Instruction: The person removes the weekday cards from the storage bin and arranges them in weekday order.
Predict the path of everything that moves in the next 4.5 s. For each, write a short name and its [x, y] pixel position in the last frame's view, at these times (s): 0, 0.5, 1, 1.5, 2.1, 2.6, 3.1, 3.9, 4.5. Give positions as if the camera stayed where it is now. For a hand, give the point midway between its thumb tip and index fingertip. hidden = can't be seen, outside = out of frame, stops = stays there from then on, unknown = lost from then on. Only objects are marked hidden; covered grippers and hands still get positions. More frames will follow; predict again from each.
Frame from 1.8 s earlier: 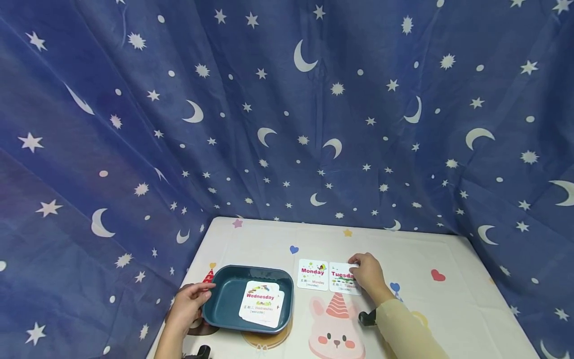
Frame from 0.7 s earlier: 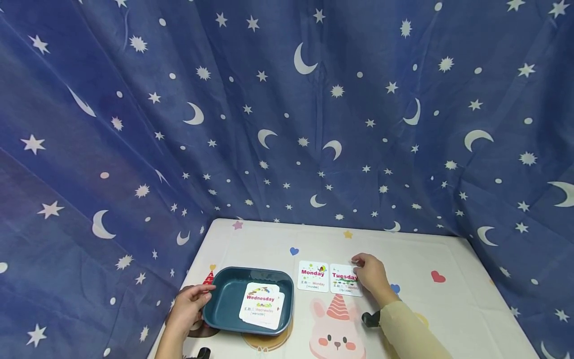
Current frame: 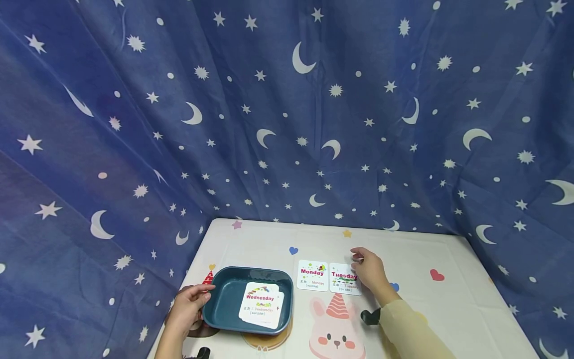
right hand: [352, 258] [338, 253] [323, 252] [309, 257] [293, 264] [281, 267] [269, 274] [254, 287] [251, 294]

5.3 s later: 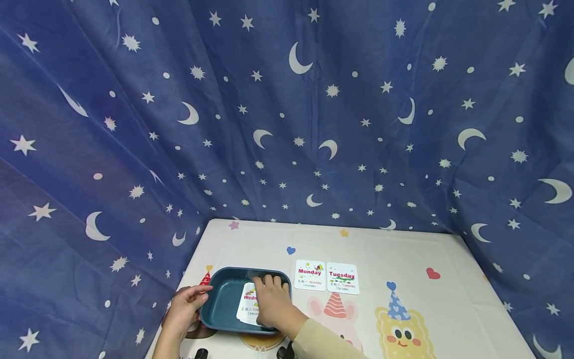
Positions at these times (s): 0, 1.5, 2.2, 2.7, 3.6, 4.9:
right hand: [254, 298] [256, 304] [255, 294] [258, 294] [256, 290] [263, 281]

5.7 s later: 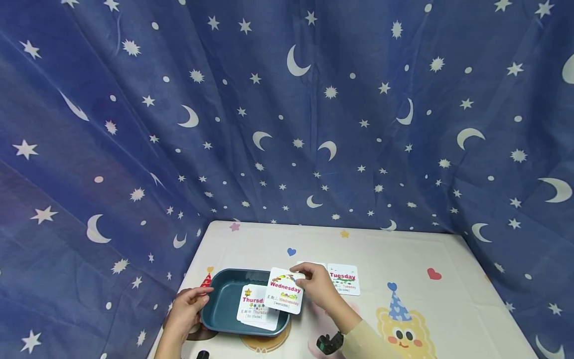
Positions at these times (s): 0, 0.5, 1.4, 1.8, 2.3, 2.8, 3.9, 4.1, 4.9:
Wednesday card: [284, 290] [306, 290] [339, 283] [352, 284] [363, 282] [372, 286] [377, 282] stops
right hand: [292, 277] [314, 276] [346, 271] [358, 269] [368, 268] [376, 273] [381, 270] stops

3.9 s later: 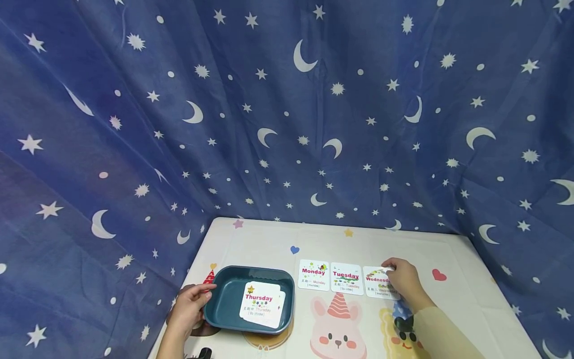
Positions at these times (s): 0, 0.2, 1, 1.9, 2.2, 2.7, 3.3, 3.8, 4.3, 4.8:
right hand: [385, 270] [385, 270] [386, 271] [387, 271] [389, 269] [382, 264] [364, 261] [348, 262] [330, 265] [312, 271]

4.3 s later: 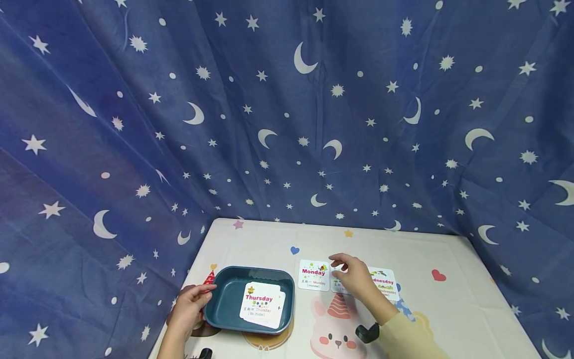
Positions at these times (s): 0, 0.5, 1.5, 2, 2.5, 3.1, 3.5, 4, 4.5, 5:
right hand: [330, 266] [312, 271] [280, 274] [272, 272] [263, 278] [251, 284] [251, 289] [251, 293] [254, 296] [255, 297]

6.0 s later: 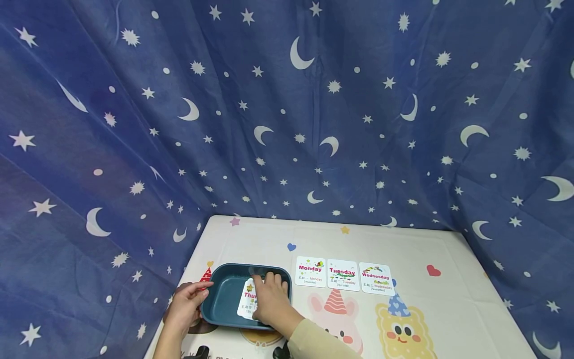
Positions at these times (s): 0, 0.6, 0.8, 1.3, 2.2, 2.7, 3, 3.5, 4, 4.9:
Thursday card: [257, 300] [257, 299] [257, 299] [255, 302] [252, 301] [251, 300] [251, 298] [250, 294] [260, 291] [292, 290]
right hand: [252, 296] [253, 296] [253, 296] [254, 293] [256, 286] [256, 285] [255, 283] [256, 280] [267, 276] [299, 276]

